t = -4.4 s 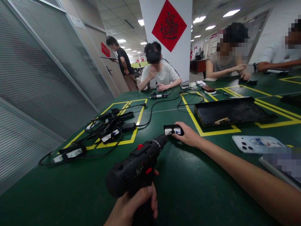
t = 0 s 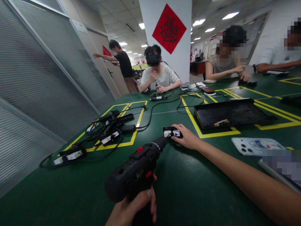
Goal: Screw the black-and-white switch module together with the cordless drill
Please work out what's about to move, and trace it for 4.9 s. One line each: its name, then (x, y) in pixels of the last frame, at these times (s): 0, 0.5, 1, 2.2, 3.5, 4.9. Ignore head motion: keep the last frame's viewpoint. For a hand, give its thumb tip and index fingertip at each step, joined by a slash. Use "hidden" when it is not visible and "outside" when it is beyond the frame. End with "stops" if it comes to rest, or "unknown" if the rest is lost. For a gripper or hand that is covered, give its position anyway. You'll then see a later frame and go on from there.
left hand: (152, 187)/(157, 178) (151, 186)/(157, 175) (151, 186)/(158, 177) (152, 187)/(157, 179) (152, 186)/(157, 179) (152, 185)/(152, 167)

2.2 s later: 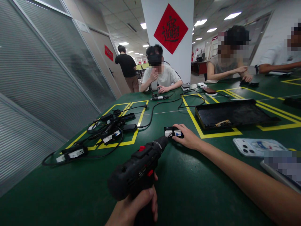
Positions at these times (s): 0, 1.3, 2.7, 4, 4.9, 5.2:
left hand: (154, 186)/(158, 179) (153, 185)/(158, 178) (153, 184)/(153, 166) (153, 184)/(159, 176) stops

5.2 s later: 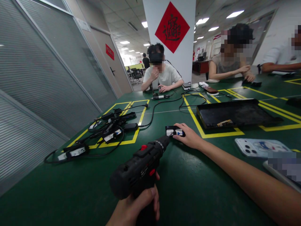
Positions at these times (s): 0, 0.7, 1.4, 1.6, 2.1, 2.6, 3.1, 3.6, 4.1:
black and red cordless drill: (142, 171) (142, 171) (142, 171) (142, 171) (141, 171) (137, 167) (133, 164) stops
left hand: (156, 186)/(159, 177) (156, 185)/(157, 169) (157, 185)/(159, 178) (157, 185)/(160, 178) (156, 185)/(159, 175) (148, 181)/(153, 171) (144, 175)/(152, 171) (145, 175)/(154, 169) (146, 176)/(154, 172)

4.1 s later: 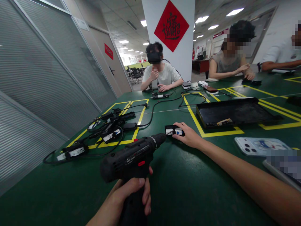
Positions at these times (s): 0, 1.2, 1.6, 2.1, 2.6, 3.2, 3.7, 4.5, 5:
left hand: (145, 176)/(153, 172) (147, 177)/(151, 171) (148, 177)/(155, 169) (149, 178)/(155, 168) (151, 178)/(157, 171) (150, 179)/(156, 174) stops

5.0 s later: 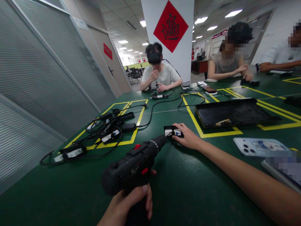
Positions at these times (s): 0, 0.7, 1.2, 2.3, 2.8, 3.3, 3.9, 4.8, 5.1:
black and red cordless drill: (134, 171) (134, 170) (133, 170) (135, 172) (136, 172) (135, 171) (143, 175) (137, 172) (137, 172)
left hand: (148, 182)/(154, 169) (147, 178)/(154, 194) (148, 178)/(150, 196) (148, 178)/(151, 171) (148, 181)/(150, 169) (144, 182)/(148, 166) (155, 195)/(163, 186) (148, 182)/(155, 175) (148, 183)/(154, 176)

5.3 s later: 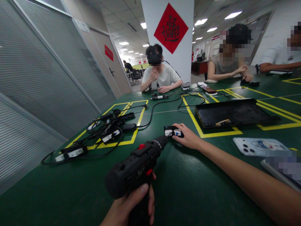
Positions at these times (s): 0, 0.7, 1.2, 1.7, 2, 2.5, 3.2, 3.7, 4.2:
left hand: (148, 182)/(155, 177) (144, 180)/(151, 166) (145, 180)/(151, 173) (145, 181)/(151, 174) (145, 181)/(151, 171) (146, 180)/(151, 174) (146, 180)/(151, 173) (146, 180)/(153, 175) (143, 180)/(151, 172)

